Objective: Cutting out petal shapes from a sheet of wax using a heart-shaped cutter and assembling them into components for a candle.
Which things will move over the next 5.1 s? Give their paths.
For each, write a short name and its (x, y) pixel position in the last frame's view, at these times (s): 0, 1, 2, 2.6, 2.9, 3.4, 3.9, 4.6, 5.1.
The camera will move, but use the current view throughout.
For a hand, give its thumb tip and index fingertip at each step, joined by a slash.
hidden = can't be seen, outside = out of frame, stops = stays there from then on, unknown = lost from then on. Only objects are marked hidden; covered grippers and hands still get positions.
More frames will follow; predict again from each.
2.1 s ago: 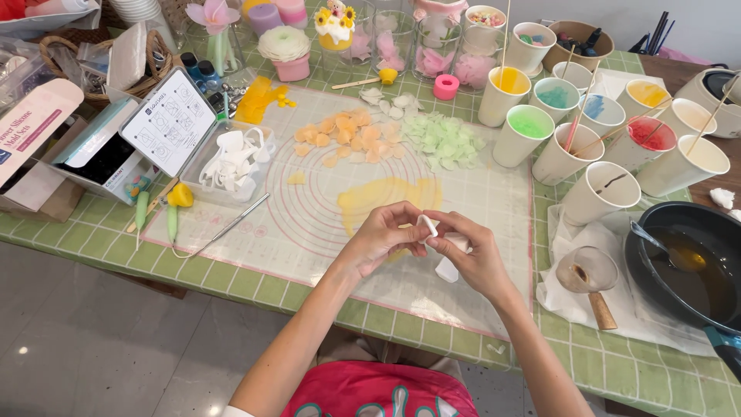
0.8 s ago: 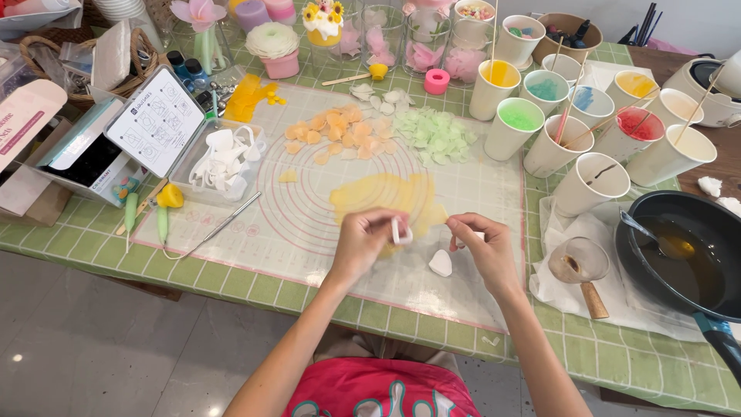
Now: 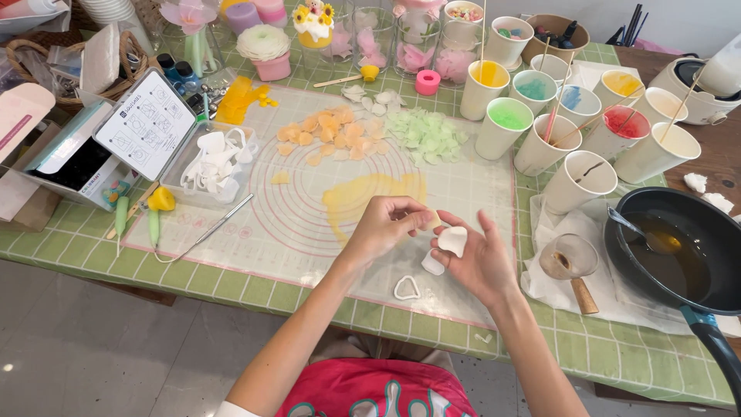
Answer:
white concave petal mold half: (453, 241) (447, 231) (447, 227) (443, 229) (444, 230) (447, 235) (472, 229) (468, 227) (465, 228)
white convex petal mold half: (433, 263) (433, 263) (433, 263) (433, 263) (433, 263) (433, 263) (437, 255) (462, 233) (469, 233)
yellow wax petal: (431, 220) (441, 236) (443, 233) (440, 232) (441, 232) (444, 237) (472, 230) hidden hidden
left hand: (429, 217)/(431, 218) (448, 226)/(437, 223) (446, 228)/(438, 225) (439, 228)/(434, 221) (439, 229)/(434, 222) (446, 221)/(438, 213) (438, 269)/(442, 244) (469, 248)/(459, 220) (468, 251)/(457, 208)
right hand: (484, 208)/(438, 216) (458, 227)/(438, 225) (450, 239)/(432, 212) (445, 242)/(430, 212) (448, 241)/(432, 214) (457, 229)/(434, 216) (488, 226)/(469, 213) (483, 230)/(462, 213) (471, 231)/(463, 210)

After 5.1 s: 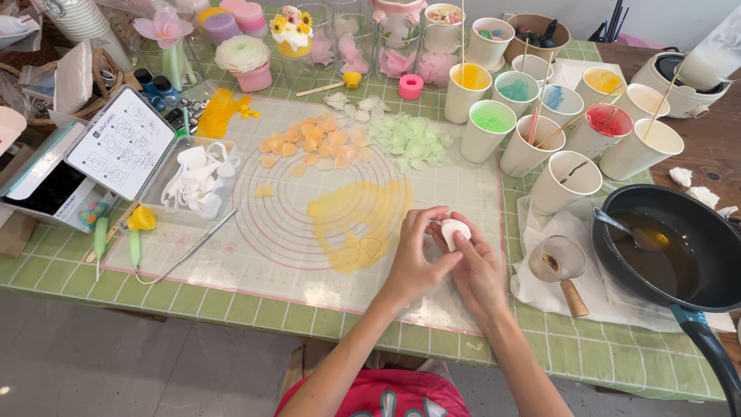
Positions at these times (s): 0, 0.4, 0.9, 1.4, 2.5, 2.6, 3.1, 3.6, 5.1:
white concave petal mold half: (453, 231) (455, 223) (450, 230) (437, 230) (435, 230) (439, 229) (451, 228) (457, 231) (459, 242)
white convex petal mold half: (456, 235) (456, 229) (450, 236) (436, 235) (428, 235) (431, 231) (412, 230) (436, 270) (436, 270)
yellow wax petal: hidden hidden hidden hidden hidden hidden (448, 228) (455, 232) (455, 243)
left hand: (456, 253)/(444, 211) (460, 235)/(456, 219) (449, 234)/(446, 226) (433, 231)/(433, 227) (423, 223)/(420, 214) (435, 230)/(428, 218) (425, 234)/(413, 222) (433, 223)/(437, 211) (450, 246)/(464, 225)
right hand: (459, 233)/(450, 212) (461, 236)/(454, 212) (451, 243)/(450, 222) (439, 240)/(436, 223) (438, 234)/(427, 215) (442, 237)/(433, 215) (463, 227)/(446, 215) (476, 228)/(455, 219) (470, 241)/(451, 234)

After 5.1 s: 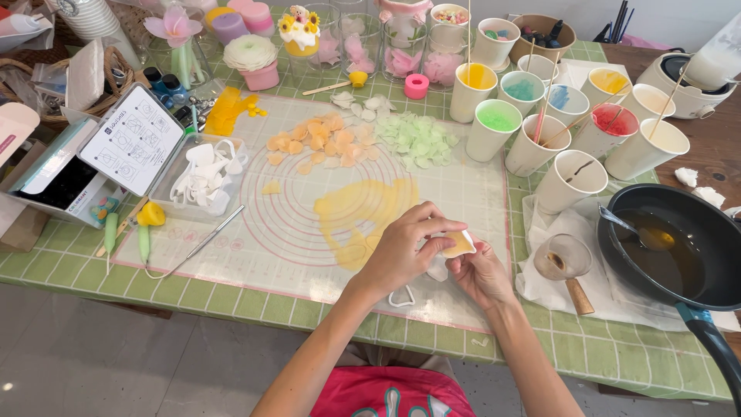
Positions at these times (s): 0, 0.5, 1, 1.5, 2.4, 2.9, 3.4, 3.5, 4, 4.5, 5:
white concave petal mold half: (461, 243) (462, 240) (455, 243) (452, 247) (443, 238) (446, 242) (448, 244) (448, 243) (446, 235) (463, 250) (465, 253)
yellow wax petal: (457, 244) (458, 241) (452, 241) (449, 246) (443, 237) (447, 240) (449, 245) (448, 243) (446, 238) (436, 225) (433, 232)
left hand: (452, 247)/(467, 226) (451, 238)/(455, 225) (445, 236)/(450, 230) (446, 239)/(454, 233) (430, 226)/(433, 223) (435, 229)/(435, 226) (437, 242)/(433, 235) (435, 242)/(430, 236) (436, 237)/(436, 232) (424, 224)/(425, 226) (433, 230)/(431, 227)
right hand: (472, 242)/(453, 235) (469, 244)/(462, 240) (470, 234)/(450, 224) (465, 238)/(450, 231) (464, 231)/(441, 222) (470, 232)/(448, 230) (473, 235)/(448, 232) (469, 236)/(446, 230) (463, 231)/(445, 215) (442, 240)/(444, 236) (441, 241)/(435, 232)

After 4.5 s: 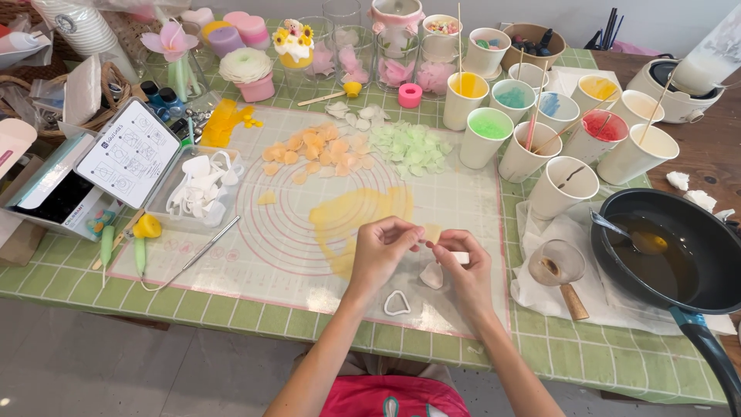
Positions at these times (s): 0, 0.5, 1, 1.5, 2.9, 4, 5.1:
white heart-shaped cutter: (397, 303) (397, 303) (397, 303) (397, 303) (397, 303) (375, 257) (329, 218)
white concave petal mold half: (459, 257) (460, 260) hidden hidden (464, 231) (461, 235) hidden
yellow wax petal: (431, 233) (427, 241) (419, 241) (419, 239) (272, 212) (265, 212) (265, 212)
left hand: (419, 232)/(421, 234) (428, 237)/(426, 234) (418, 230)/(420, 236) (416, 230)/(420, 234) (274, 206)/(271, 209) (381, 274)/(382, 244) (330, 229)/(336, 201)
right hand: (438, 247)/(440, 243) (436, 248)/(431, 240) (433, 256)/(431, 242) (434, 248)/(435, 238) (467, 231)/(458, 219) (470, 226)/(456, 212) (352, 225)/(350, 211)

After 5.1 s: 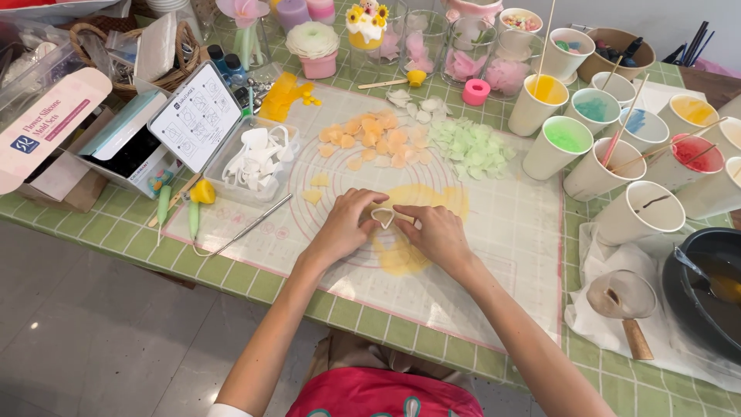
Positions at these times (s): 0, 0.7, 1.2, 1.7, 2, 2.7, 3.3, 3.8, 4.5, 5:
white heart-shaped cutter: (382, 218) (381, 218) (380, 220) (386, 218) (387, 218) (383, 222) (378, 218) (463, 237) stops
white concave petal mold half: hidden hidden hidden hidden hidden (512, 247) (510, 250) (496, 255) stops
yellow wax petal: (382, 218) hidden hidden hidden hidden (382, 220) (376, 218) (460, 236) (460, 239) (464, 241)
left hand: (374, 225)/(385, 198) (376, 218)/(374, 211) (377, 220)/(375, 216) (384, 223)/(376, 216) (386, 231)/(386, 216) (382, 232)/(383, 216) (379, 221)/(377, 216) (461, 234)/(463, 226) (463, 238)/(465, 231) (458, 227)/(465, 219)
right hand: (398, 224)/(396, 208) (382, 228)/(390, 212) (380, 231)/(391, 219) (389, 219)/(402, 205) (474, 202)/(461, 208) (514, 217)/(496, 225) (512, 220)/(493, 230) (464, 250)/(468, 221) (469, 249)/(470, 223) (474, 242)/(467, 241)

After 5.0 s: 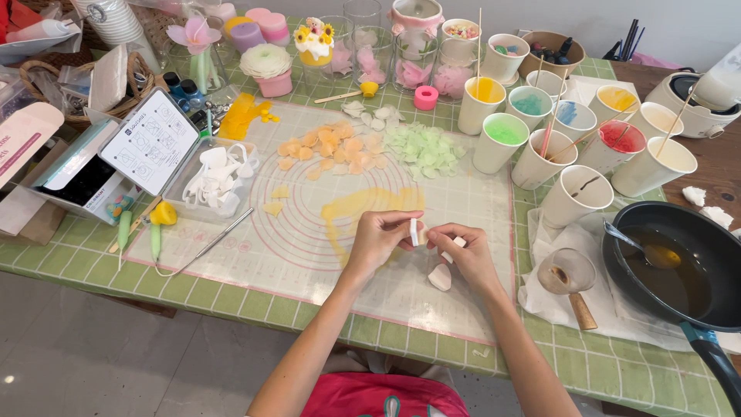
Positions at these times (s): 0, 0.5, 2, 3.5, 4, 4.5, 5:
white heart-shaped cutter: (413, 232) (402, 261) (419, 289) stops
white concave petal mold half: (455, 246) (461, 246) (438, 235) (475, 226) (472, 226) (470, 213) hidden
white convex petal mold half: (440, 277) (440, 277) (440, 277) (440, 277) (446, 242) (470, 191) (473, 197)
yellow wax petal: (424, 235) (430, 223) (435, 238) (475, 226) (472, 226) hidden hidden
left hand: (415, 222)/(422, 214) (395, 246)/(405, 238) (439, 227)/(433, 218) (446, 269)/(447, 254) (441, 262)/(452, 233) (469, 209)/(467, 181) (471, 213)/(466, 187)
right hand: (433, 235)/(426, 236) (442, 231)/(436, 235) (452, 222)/(427, 222) (492, 220)/(472, 209) (489, 224)/(468, 215) (482, 206)/(459, 201) (485, 200)/(458, 195)

